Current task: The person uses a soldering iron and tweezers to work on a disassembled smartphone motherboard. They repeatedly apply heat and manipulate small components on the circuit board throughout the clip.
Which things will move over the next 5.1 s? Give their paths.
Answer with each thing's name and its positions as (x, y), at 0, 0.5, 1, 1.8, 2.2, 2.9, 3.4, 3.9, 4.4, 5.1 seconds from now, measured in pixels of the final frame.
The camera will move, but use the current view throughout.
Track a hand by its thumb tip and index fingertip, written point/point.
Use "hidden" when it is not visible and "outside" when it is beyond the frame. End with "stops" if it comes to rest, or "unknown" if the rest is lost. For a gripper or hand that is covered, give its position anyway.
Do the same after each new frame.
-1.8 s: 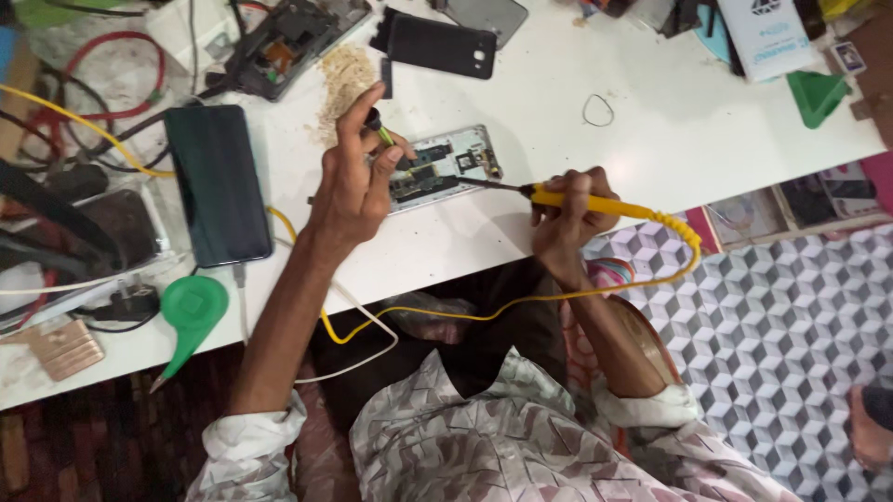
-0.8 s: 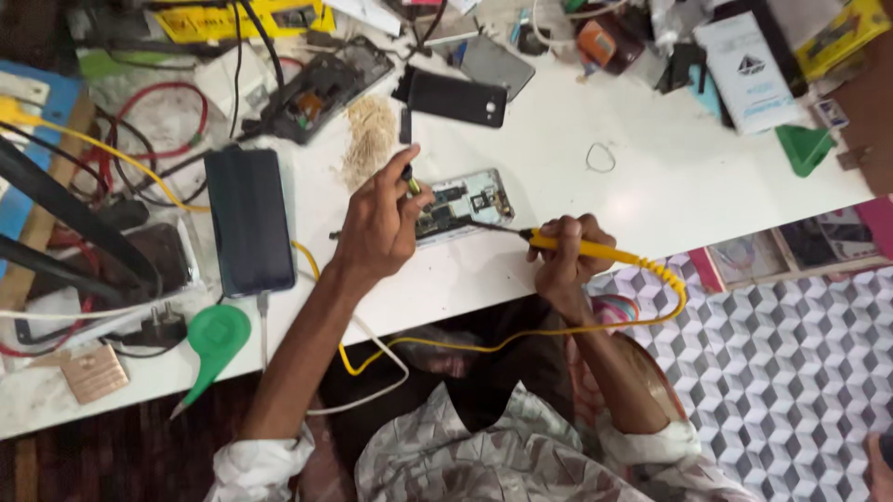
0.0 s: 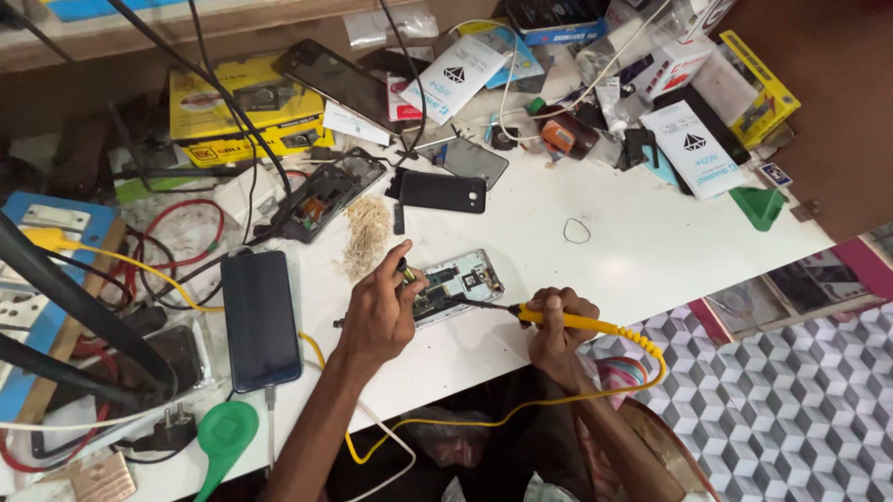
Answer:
yellow soldering iron: (553, 319) (556, 320) (555, 322) (555, 321) (554, 326) (557, 314) (552, 316) (559, 310) (570, 284) (576, 291)
right hand: (555, 296)/(539, 314) (557, 295)/(544, 314) (555, 296)/(539, 313) (557, 299)/(541, 312) (557, 302)/(538, 317) (563, 288)/(540, 304) (557, 290)/(540, 311) (559, 286)/(542, 303) (556, 281)/(572, 268) (560, 285)/(575, 273)

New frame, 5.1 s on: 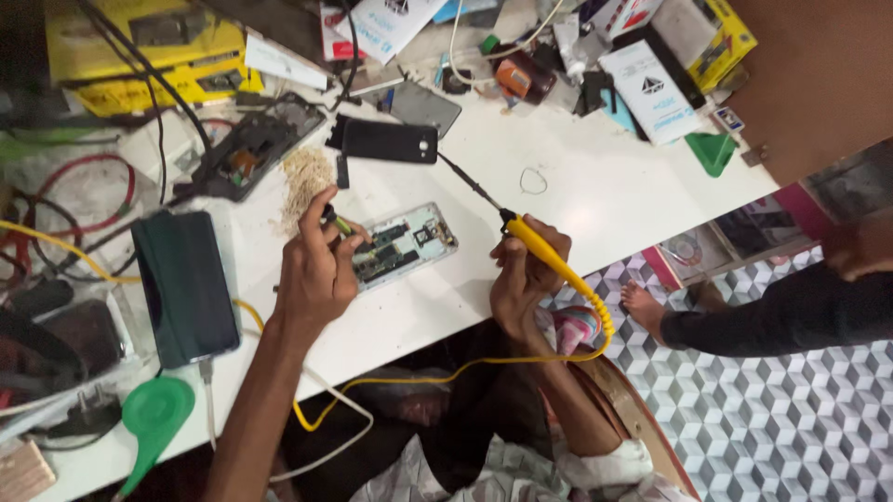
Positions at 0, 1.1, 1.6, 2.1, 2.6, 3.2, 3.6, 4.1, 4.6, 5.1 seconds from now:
yellow soldering iron: (530, 240) (518, 232) (513, 235) (519, 231) (515, 230) (517, 236) (522, 235) (535, 236) (535, 231) (529, 243)
green and black precision screwdriver: (342, 227) (343, 224) (344, 221) (352, 229) (350, 229) (350, 230) (344, 229) (353, 231) stops
left hand: (349, 234)/(330, 185) (349, 236)/(331, 184) (351, 232)/(333, 179) (356, 240)/(342, 192) (353, 241)/(335, 187) (353, 243)/(337, 189) (349, 241)/(330, 186) (356, 243)/(340, 189) (352, 254)/(348, 193) (355, 246)/(343, 193)
right hand: (514, 235)/(530, 221) (506, 217)/(519, 207) (504, 224)/(518, 212) (501, 226)/(520, 209) (501, 228)/(517, 205) (502, 219)/(516, 209) (509, 218)/(524, 212) (549, 227)/(547, 224) (515, 225)/(543, 214) (514, 230)/(534, 224)

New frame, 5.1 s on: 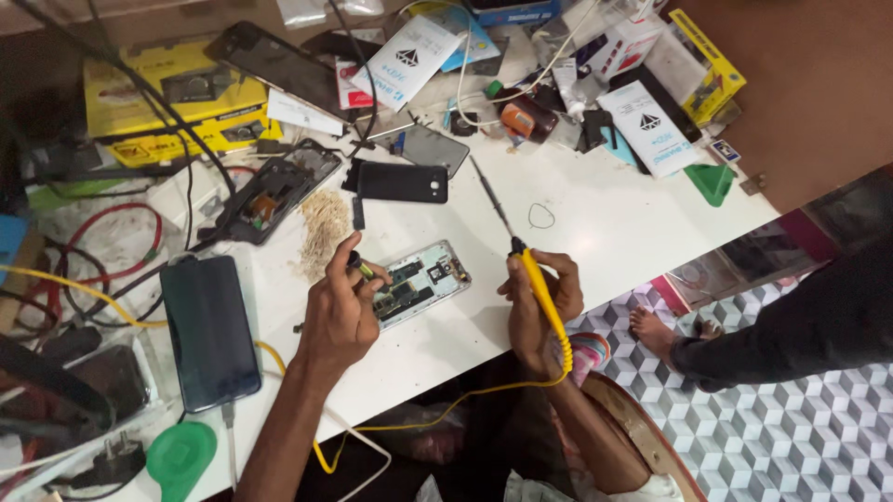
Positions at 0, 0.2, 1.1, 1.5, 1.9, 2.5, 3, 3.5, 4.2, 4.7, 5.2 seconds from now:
yellow soldering iron: (532, 271) (536, 264) (529, 263) (528, 264) (540, 285) (510, 300) stops
left hand: (365, 281)/(354, 232) (363, 282)/(352, 232) (360, 291)/(352, 238) (363, 289)/(350, 239) (357, 290)/(343, 234) (353, 291)/(335, 238) (354, 293)/(333, 242) (354, 295)/(332, 248) stops
right hand: (516, 259)/(535, 253) (519, 255)/(542, 248) (514, 261)/(536, 248) (514, 259)/(525, 243) (536, 265)/(532, 271) (496, 282)/(497, 287) (499, 284)/(500, 290) stops

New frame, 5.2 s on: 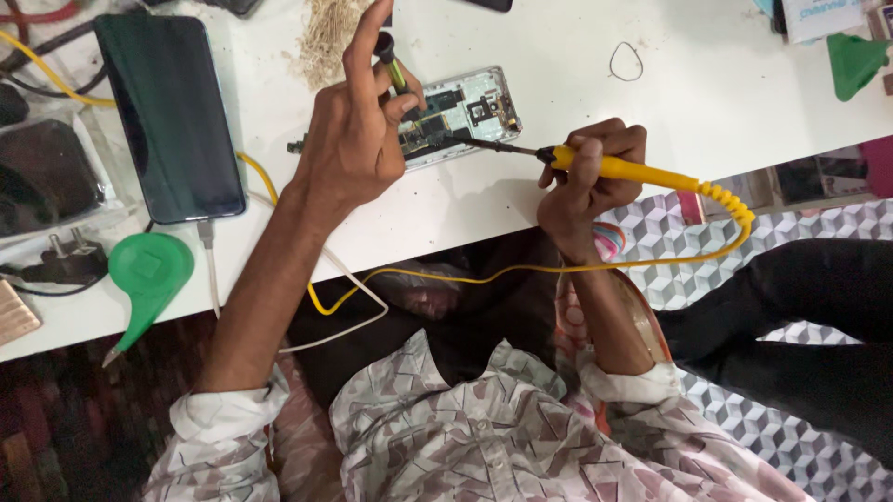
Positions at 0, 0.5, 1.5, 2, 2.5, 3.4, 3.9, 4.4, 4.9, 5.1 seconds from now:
yellow soldering iron: (597, 165) (595, 167) (588, 181) (570, 181) (568, 185) (543, 144) (625, 168) (599, 152) (621, 148) (619, 148)
left hand: (388, 99)/(375, 15) (389, 97)/(373, 14) (387, 96)/(374, 14) (388, 98)/(374, 15) (388, 100)/(377, 15) (414, 92)/(409, 18) (410, 87)/(402, 12) (410, 76)/outside (423, 91)/(405, 4) (417, 97)/(405, 4)
right hand: (594, 141)/(586, 148) (591, 139)/(587, 150) (590, 161)/(584, 163) (557, 160)/(556, 163) (551, 158)/(555, 161) (507, 112)/(529, 142) (628, 130)/(618, 148) (608, 118)/(595, 135) (634, 119)/(618, 138) (635, 117)/(619, 135)

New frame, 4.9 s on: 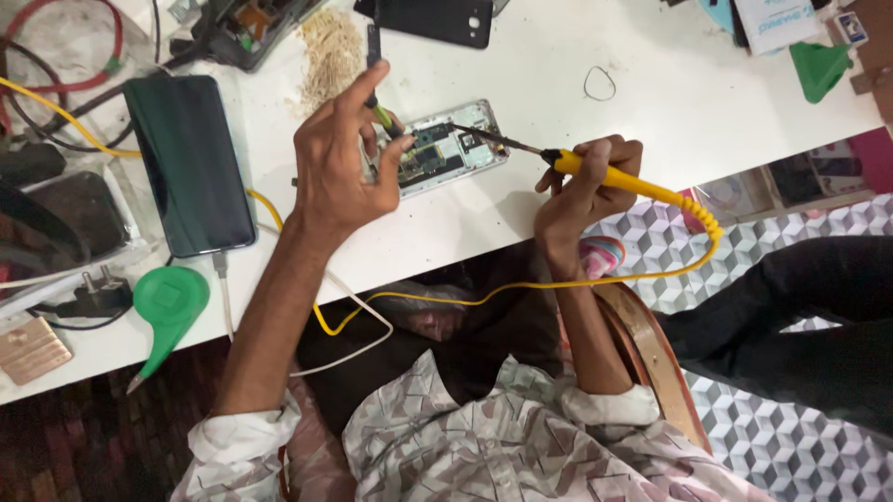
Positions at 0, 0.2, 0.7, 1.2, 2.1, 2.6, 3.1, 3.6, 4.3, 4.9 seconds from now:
yellow soldering iron: (596, 170) (594, 171) (604, 181) (594, 178) (600, 183) (600, 175) (593, 175) (582, 176) (580, 180) (576, 195)
green and black precision screwdriver: (385, 120) (382, 120) (394, 120) (380, 112) (374, 122) (350, 97) (377, 111) (385, 118) (380, 113) (385, 121)
left hand: (406, 133)/(380, 62) (400, 138)/(381, 61) (409, 142)/(382, 53) (401, 137)/(369, 51) (396, 136)/(368, 63) (368, 105)/(356, 52) (386, 115)/(395, 78) (393, 125)/(403, 90) (390, 122)/(399, 87) (395, 125)/(401, 107)
right hand: (604, 143)/(592, 161) (604, 141)/(593, 158) (612, 149)/(596, 165) (603, 152)/(591, 168) (612, 151)/(594, 168) (613, 146)/(593, 163) (602, 147)/(586, 165) (595, 145)/(578, 163) (586, 151)/(570, 171) (580, 168)/(569, 193)

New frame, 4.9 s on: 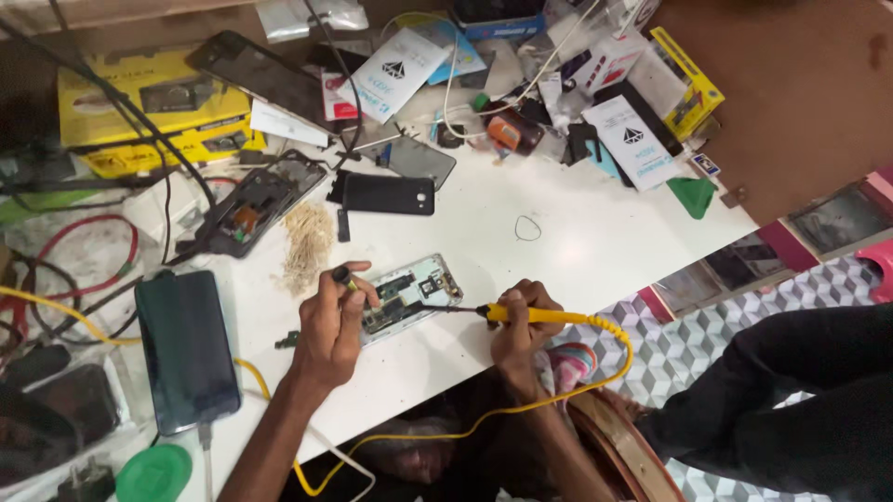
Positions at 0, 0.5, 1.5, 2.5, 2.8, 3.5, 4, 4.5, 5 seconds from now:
green and black precision screwdriver: (352, 284) (357, 278) (347, 278) (342, 269) (341, 272) (341, 272) (338, 271) (342, 273) (332, 283)
left hand: (359, 286)/(363, 272) (365, 285)/(366, 267) (354, 282)/(353, 270) (350, 279)/(323, 225) (350, 279)/(314, 225) (348, 280)/(322, 228) (347, 282)/(322, 233) (352, 282)/(326, 234) (344, 289)/(318, 243)

